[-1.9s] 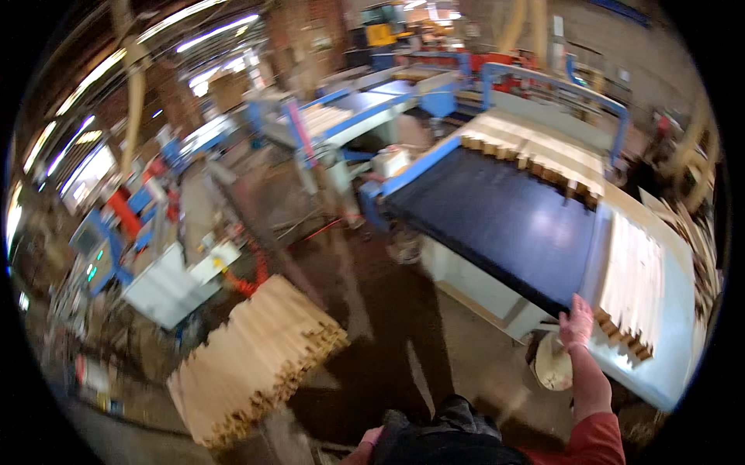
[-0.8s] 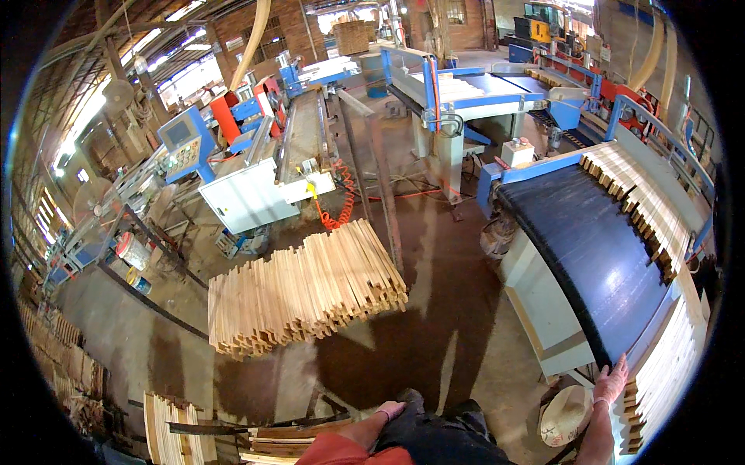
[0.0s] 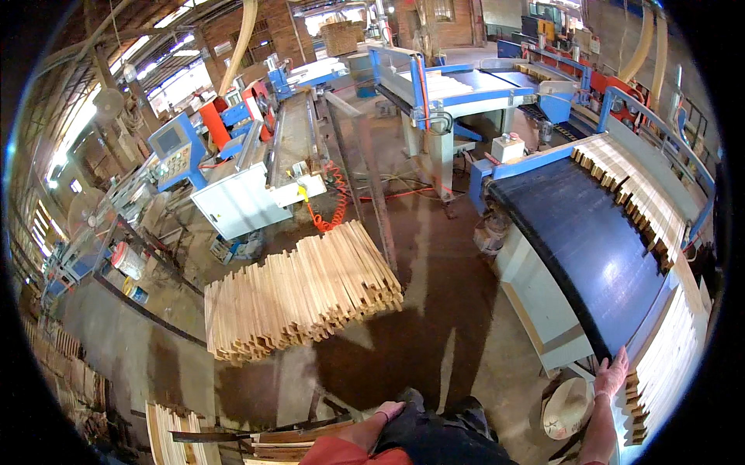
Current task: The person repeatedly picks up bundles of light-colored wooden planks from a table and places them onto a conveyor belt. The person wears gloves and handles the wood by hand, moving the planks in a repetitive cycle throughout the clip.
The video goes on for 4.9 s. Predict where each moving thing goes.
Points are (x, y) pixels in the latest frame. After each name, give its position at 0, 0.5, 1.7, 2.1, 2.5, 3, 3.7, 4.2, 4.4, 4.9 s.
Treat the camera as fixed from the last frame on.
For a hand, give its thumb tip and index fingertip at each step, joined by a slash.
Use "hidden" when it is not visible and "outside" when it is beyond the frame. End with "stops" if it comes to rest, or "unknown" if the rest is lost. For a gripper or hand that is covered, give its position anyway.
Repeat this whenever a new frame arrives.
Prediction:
left hand: (407, 404)/(406, 407) (408, 402)/(403, 408) (434, 388)/(428, 399) (484, 395)/(473, 400) (524, 417)/(514, 418) (546, 450)/(541, 446) outside/(531, 462) outside outside outside
right hand: (609, 363)/(625, 346) (608, 362)/(625, 345) (490, 461)/(491, 462) outside outside outside outside outside outside outside

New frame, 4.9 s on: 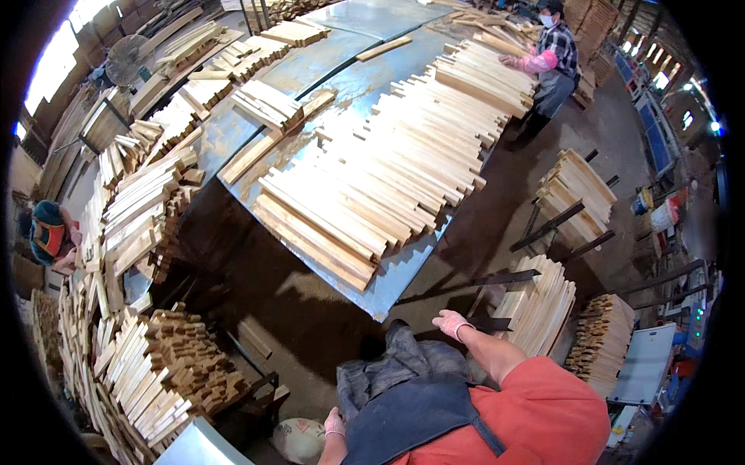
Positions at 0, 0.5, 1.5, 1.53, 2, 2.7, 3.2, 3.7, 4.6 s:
wide bundle of light wooden planks: (343, 215) (343, 215) (353, 199) (351, 200) (344, 198) (341, 201) (339, 206) (337, 198) (317, 239)
left hand: (336, 404)/(340, 410) (308, 322)/(311, 329) (309, 266)/(308, 271) (310, 267)/(307, 272) (331, 261)/(322, 264) (339, 248)/(329, 263) (339, 248)/(327, 263) (317, 262)/(307, 278) (311, 302)/(311, 300)
right hand: (435, 320)/(441, 314) (442, 278)/(447, 268) (440, 231)/(454, 220) (439, 232)/(453, 219) (432, 219)/(432, 205) (431, 211)/(432, 213) (400, 173)/(401, 175) (397, 173)/(400, 162) (368, 221)/(371, 219)

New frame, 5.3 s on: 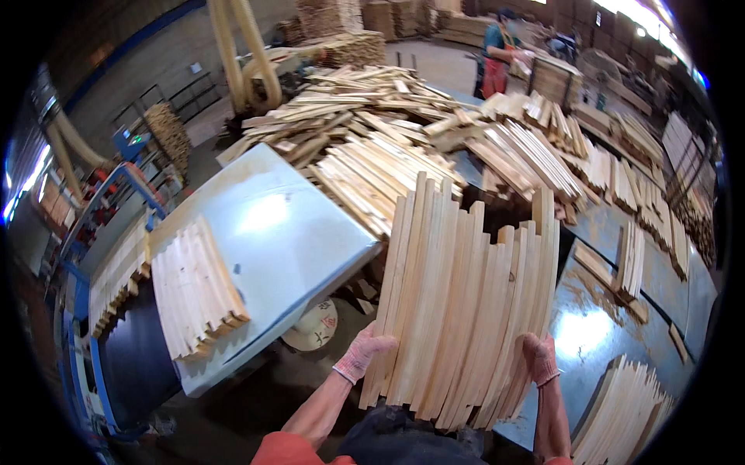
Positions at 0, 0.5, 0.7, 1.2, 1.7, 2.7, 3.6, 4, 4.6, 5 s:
wide bundle of light wooden planks: (460, 305) (319, 261) (316, 260) (287, 225) (274, 235) (249, 243) stops
left hand: (395, 339)/(397, 322) (267, 307)/(278, 300) (263, 295)/(272, 294) (250, 250)/(237, 262) (171, 318)/(154, 329) (174, 316)/(168, 330) stops
right hand: (527, 335)/(526, 326) (391, 246)/(390, 241) (361, 230)/(362, 227) (327, 198)/(329, 199) (300, 204)/(307, 206) (300, 187)/(321, 177) (305, 185)/(323, 178) stops

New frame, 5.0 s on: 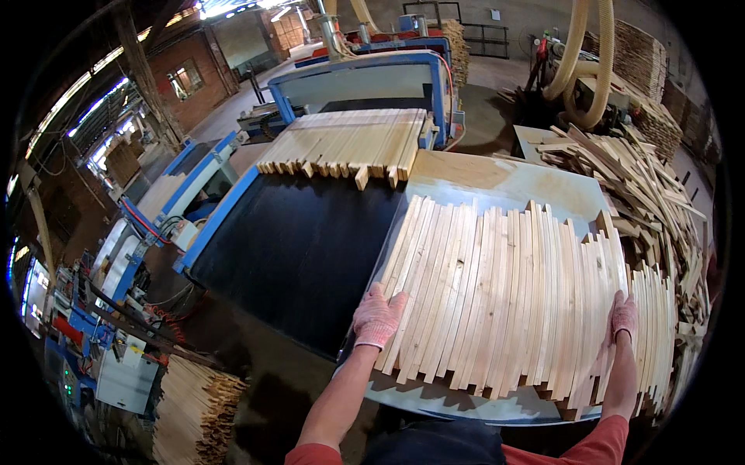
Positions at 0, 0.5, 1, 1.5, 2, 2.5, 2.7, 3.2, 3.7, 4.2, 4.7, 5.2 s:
bundle of light wooden planks: (433, 288) (438, 288) (334, 258) (232, 215) (259, 210) hidden hidden hidden hidden hidden hidden hidden
wide bundle of light wooden planks: (556, 305) (561, 304) (458, 291) (275, 232) (286, 239) hidden hidden hidden hidden hidden hidden hidden
left hand: (405, 295)/(377, 290) (410, 303)/(381, 279) (311, 263)/(297, 248) (234, 232)/(220, 225) (236, 214)/(227, 205) (429, 304)/(442, 285) (499, 419)/(506, 414) outside unknown
right hand: (621, 292)/(632, 297) (624, 296)/(628, 314) (552, 305)/(561, 323) (369, 267)/(384, 278) (346, 262)/(371, 266) (381, 418)/(384, 402) outside outside unknown

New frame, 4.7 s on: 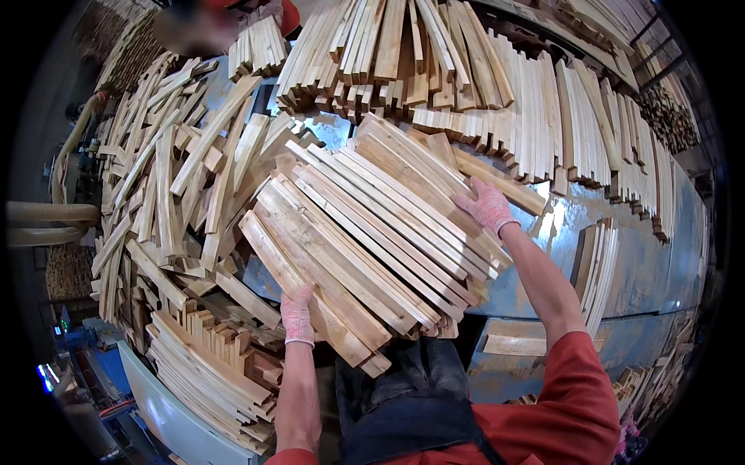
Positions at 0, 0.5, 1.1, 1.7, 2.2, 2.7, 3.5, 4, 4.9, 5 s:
bundle of pale wooden planks: (372, 238) (373, 230) (370, 233) (378, 229) (376, 232) (376, 234) (368, 244) (248, 340) outside outside
left hand: (310, 284)/(299, 280) (310, 287)/(298, 280) (317, 278)/(322, 269) (328, 252)/(326, 256) (331, 256)/(335, 250) (333, 271)/(313, 274) (357, 281)/(333, 265) (258, 380)/(223, 360) outside outside
right hand: (455, 198)/(476, 176) (448, 208)/(457, 195) (439, 214)/(447, 197) (438, 211)/(443, 195) (440, 211)/(443, 191) (439, 210)/(440, 195) (435, 235)/(431, 223) (308, 346)/(299, 300) (227, 462)/(219, 443) (220, 460)/(214, 441)

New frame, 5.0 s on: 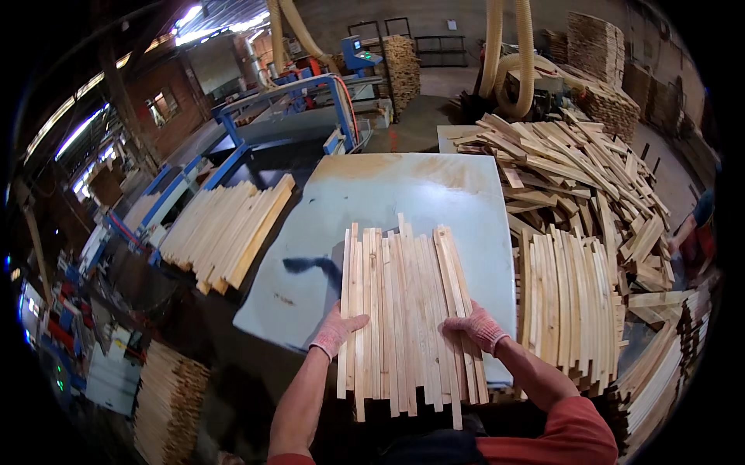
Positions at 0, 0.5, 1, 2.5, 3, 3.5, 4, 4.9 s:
bundle of pale wooden planks: (407, 314) (365, 263) (362, 270) (346, 257) (307, 251) (322, 282) hidden hidden
small bunch of narrow wooden planks: (349, 308) (309, 250) (281, 235) (293, 199) (293, 199) hidden hidden hidden
left hand: (369, 319)/(356, 304) (319, 258)/(312, 248) (278, 248)/(267, 225) (169, 233)/(174, 233) (225, 322)/(241, 330) (311, 401)/(325, 406) (409, 450)/(415, 450) outside
right hand: (445, 322)/(460, 307) (397, 268)/(409, 263) (380, 260)/(395, 266) (309, 267)/(325, 248) (276, 275)/(292, 255) (339, 432)/(360, 429) outside unknown

